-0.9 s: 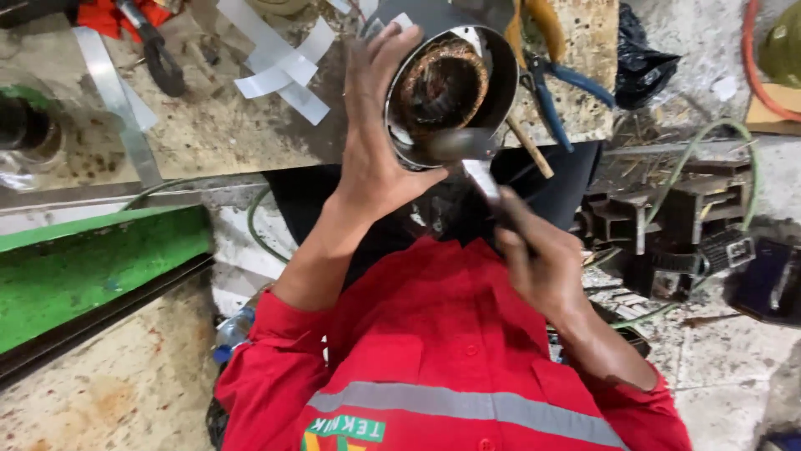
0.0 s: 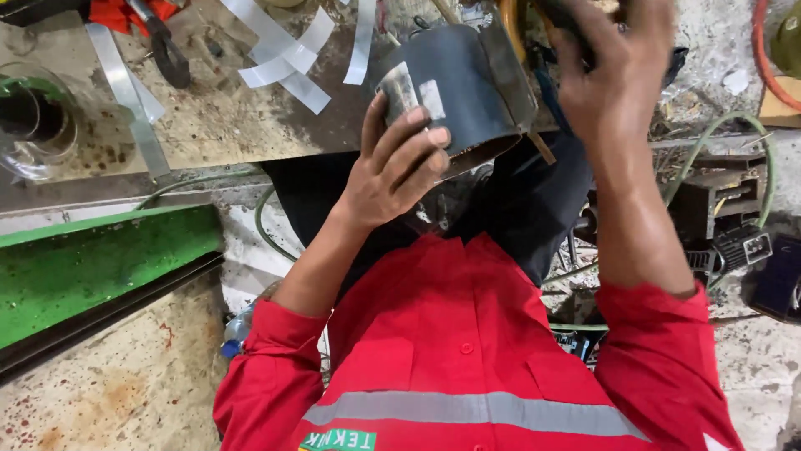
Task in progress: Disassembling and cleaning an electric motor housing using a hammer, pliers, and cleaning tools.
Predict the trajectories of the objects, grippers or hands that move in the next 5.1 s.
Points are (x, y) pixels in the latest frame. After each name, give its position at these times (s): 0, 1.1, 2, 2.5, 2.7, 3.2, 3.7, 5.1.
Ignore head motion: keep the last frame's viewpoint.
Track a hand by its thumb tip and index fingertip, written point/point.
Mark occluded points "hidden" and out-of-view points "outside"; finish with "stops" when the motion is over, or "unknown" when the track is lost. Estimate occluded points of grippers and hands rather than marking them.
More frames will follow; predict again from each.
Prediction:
dark cylindrical motor housing with copper windings: (453, 94) (467, 88) (465, 91) (445, 95) (441, 98) (432, 103) (441, 101) (429, 100)
hammer with black grip: (562, 21) (615, 71) stops
left hand: (445, 157)/(443, 156) (432, 164)/(430, 90) (431, 152)/(428, 90) (426, 162)/(370, 68) (428, 171)/(376, 71) (419, 166)/(359, 77) (433, 173)/(373, 77) (444, 33)/(425, 38)
right hand: (565, 26)/(573, 1) (492, 158)/(497, 157) (457, 149)/(467, 130) (449, 147)/(458, 133) (448, 151)/(459, 144) (443, 154)/(452, 145) (462, 151)/(471, 156) (437, 193)/(465, 176)

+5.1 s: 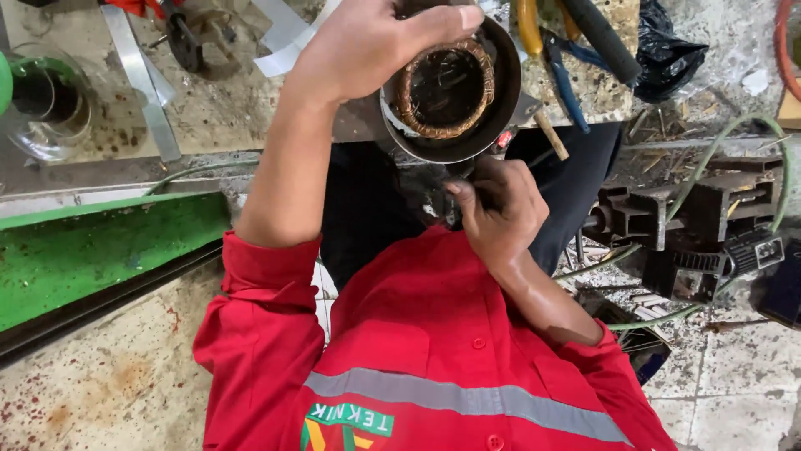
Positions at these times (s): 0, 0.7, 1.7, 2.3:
dark cylindrical motor housing with copper windings: (448, 85) (456, 66) (475, 77) (470, 75)
left hand: (468, 15)/(447, 21) (375, 34)/outside (390, 54)/outside (379, 67)/(475, 4)
right hand: (451, 182)/(481, 166) (433, 88)/(440, 87) (584, 16)/(585, 11) (452, 104)/(453, 97)

